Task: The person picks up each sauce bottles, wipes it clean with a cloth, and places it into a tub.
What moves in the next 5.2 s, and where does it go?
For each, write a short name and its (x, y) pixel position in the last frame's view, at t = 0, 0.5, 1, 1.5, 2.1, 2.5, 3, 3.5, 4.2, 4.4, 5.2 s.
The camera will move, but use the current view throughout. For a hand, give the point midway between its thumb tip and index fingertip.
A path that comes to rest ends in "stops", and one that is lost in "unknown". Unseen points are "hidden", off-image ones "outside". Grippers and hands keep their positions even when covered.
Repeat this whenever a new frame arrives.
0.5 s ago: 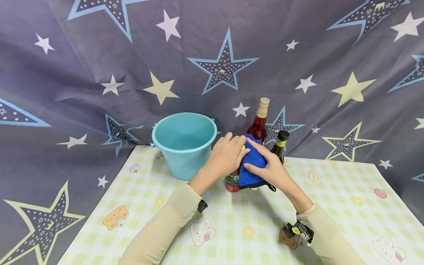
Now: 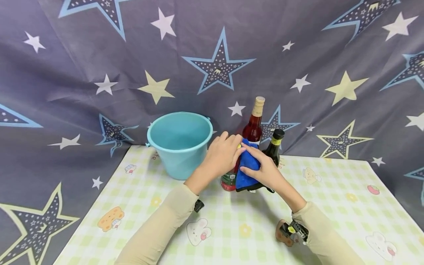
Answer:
blue cloth with black edge: (250, 167) (249, 172) (246, 186) (250, 183) (254, 150) (251, 152) (251, 152) (250, 158) (250, 165) (249, 170) (247, 183)
right hand: (236, 155) (237, 161) (236, 174) (238, 172) (243, 141) (237, 142) (238, 143) (236, 149) (239, 158) (239, 161) (237, 171)

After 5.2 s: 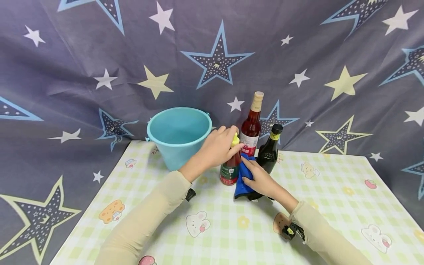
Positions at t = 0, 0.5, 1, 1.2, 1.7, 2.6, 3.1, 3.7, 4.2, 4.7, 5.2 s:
red sauce bottle with yellow cap: (231, 164) (231, 165) (231, 167) (229, 168) (227, 167) (170, 142) (169, 114) (181, 118) (184, 129) (187, 133) (186, 133)
blue cloth with black edge: (246, 177) (250, 181) (253, 181) (255, 181) (253, 180) (250, 177) (253, 172) (255, 174) (250, 177) stops
left hand: (234, 140) (235, 143) (233, 144) (231, 144) (231, 140) (184, 90) (178, 77) (187, 90) (188, 105) (189, 114) (188, 119)
right hand: (236, 166) (239, 167) (243, 169) (244, 168) (244, 167) (241, 164) (244, 160) (245, 163) stops

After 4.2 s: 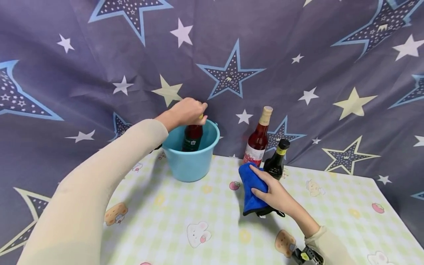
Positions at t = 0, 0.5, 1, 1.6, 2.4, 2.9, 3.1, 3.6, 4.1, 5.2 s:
dark sauce bottle with black cap: (274, 166) (274, 166) (274, 166) (274, 166) (274, 166) (274, 166) (274, 166) (273, 168) (275, 168) (237, 177)
blue cloth with black edge: (254, 189) (256, 190) (256, 189) (257, 190) (260, 191) (275, 198) (283, 203) (288, 204) (294, 204) (280, 174)
left hand: (198, 114) (198, 123) (196, 128) (195, 129) (209, 114) (265, 132) (278, 138) (284, 143) (281, 142) (242, 150)
right hand: (245, 177) (247, 177) (247, 176) (247, 176) (249, 176) (264, 182) (270, 186) (276, 188) (281, 189) (271, 161)

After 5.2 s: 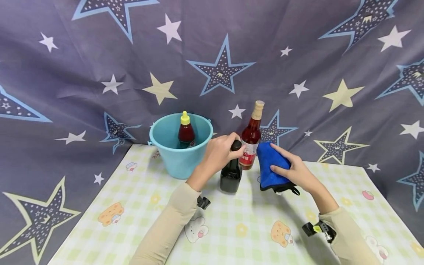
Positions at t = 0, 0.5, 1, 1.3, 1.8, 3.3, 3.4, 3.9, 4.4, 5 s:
blue cloth with black edge: (274, 167) (272, 149) (259, 148) (252, 151) (248, 154) (249, 185) (249, 185) (258, 169) (254, 141) (250, 145)
right hand: (265, 154) (263, 137) (252, 138) (244, 142) (239, 148) (239, 173) (239, 174) (249, 161) (246, 135) (239, 139)

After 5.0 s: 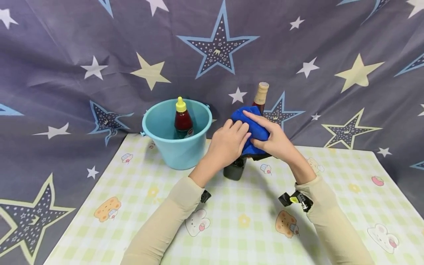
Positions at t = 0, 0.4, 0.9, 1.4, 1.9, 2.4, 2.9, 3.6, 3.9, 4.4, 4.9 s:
blue cloth with black edge: (253, 132) (253, 144) (252, 155) (251, 156) (252, 159) (253, 165) (264, 162) (250, 144) (249, 144) (247, 156) (248, 159)
right hand: (241, 127) (235, 140) (238, 150) (238, 153) (238, 154) (239, 158) (252, 158) (241, 135) (239, 133) (239, 145) (235, 152)

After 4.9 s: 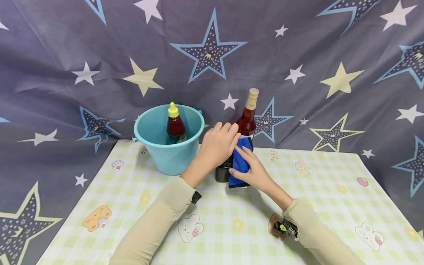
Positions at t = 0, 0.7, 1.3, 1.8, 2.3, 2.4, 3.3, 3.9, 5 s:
blue cloth with black edge: (240, 163) (243, 162) (248, 164) (252, 153) (248, 144) (246, 144) (242, 153) (244, 160) (245, 177)
right hand: (227, 157) (232, 160) (238, 151) (244, 137) (240, 131) (237, 133) (230, 146) (230, 156) (232, 169)

